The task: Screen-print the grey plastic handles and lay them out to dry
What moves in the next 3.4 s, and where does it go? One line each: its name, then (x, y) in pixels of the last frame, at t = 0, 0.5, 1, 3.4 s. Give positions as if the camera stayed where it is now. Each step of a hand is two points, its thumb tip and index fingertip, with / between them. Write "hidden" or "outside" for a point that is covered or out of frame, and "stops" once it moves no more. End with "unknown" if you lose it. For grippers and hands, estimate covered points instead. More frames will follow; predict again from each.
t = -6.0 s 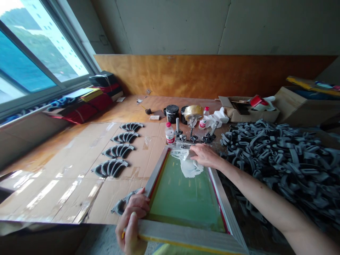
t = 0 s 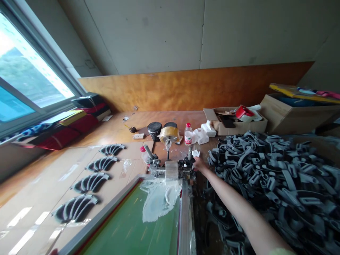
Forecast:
aluminium screen-printing frame with green mesh: hidden hidden (118, 232) (155, 186)
white wiping cloth: (200, 136) (198, 134) (211, 161) (151, 239)
right hand: (192, 159)/(191, 159) (195, 140)/(193, 140) (219, 161)/(215, 156) (164, 222)/(166, 209)

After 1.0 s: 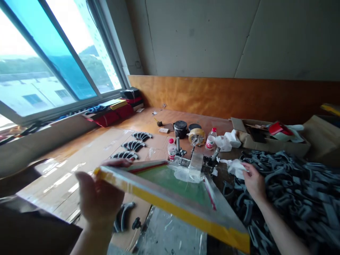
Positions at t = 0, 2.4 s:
aluminium screen-printing frame with green mesh: (175, 186) (181, 172)
white wiping cloth: (236, 168) (180, 209)
right hand: (244, 170)/(240, 165) (187, 203)/(187, 195)

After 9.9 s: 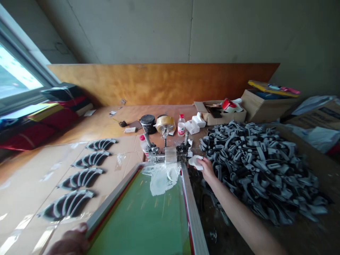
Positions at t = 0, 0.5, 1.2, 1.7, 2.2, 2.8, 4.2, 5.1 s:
aluminium screen-printing frame with green mesh: hidden hidden (145, 192) (142, 194) (157, 209) (158, 216) (158, 216) (149, 177)
small metal squeegee: (171, 155) (171, 155) (171, 155) (171, 155) (171, 155) (166, 179) (138, 230) (102, 209)
white wiping cloth: (196, 162) (194, 150) stops
curved grey plastic handle: hidden (233, 152) (214, 175) (168, 194) hidden hidden hidden (168, 197)
right hand: (194, 159)/(194, 159) (235, 157)/(228, 155) (213, 175)/(212, 168) (173, 194)/(168, 189) (192, 173)/(187, 171) (171, 175)/(172, 172) (172, 200)/(166, 202) (191, 160)/(191, 158)

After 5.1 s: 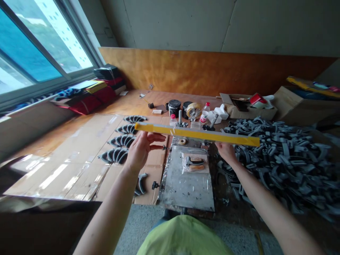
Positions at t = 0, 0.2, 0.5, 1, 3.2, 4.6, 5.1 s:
aluminium screen-printing frame with green mesh: (194, 135) (194, 130) (193, 129) (193, 129) (187, 160) (183, 176) (187, 161)
small metal squeegee: (195, 125) (195, 125) (195, 125) (195, 125) (195, 125) (190, 166) (193, 134)
curved grey plastic handle: (195, 161) (195, 161) (196, 160) (193, 161) hidden (124, 183) (124, 183)
left hand: (148, 130)/(157, 131) (148, 122)/(159, 127) (154, 139)/(158, 137) (190, 176)/(193, 179) (150, 145)/(159, 150) (161, 175)/(161, 171) (149, 148)/(157, 152)
right hand: (215, 141)/(214, 140) (209, 151)/(208, 148) (202, 161)/(199, 157) (199, 165)/(195, 165) unknown

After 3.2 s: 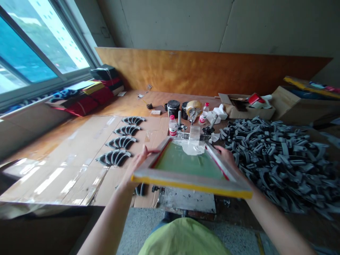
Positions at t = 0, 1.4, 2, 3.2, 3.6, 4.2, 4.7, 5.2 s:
aluminium screen-printing frame with green mesh: (189, 163) (184, 178) (188, 164) (198, 131) (198, 131) (185, 174) (183, 176) (183, 177)
small metal squeegee: (195, 133) (191, 168) (193, 136) (193, 136) (193, 136) (193, 136) (189, 151) (192, 158)
curved grey plastic handle: hidden hidden hidden (220, 168) (190, 163) hidden hidden hidden
left hand: (150, 148)/(159, 153) (161, 178)/(161, 173) (149, 151)/(157, 154) unknown

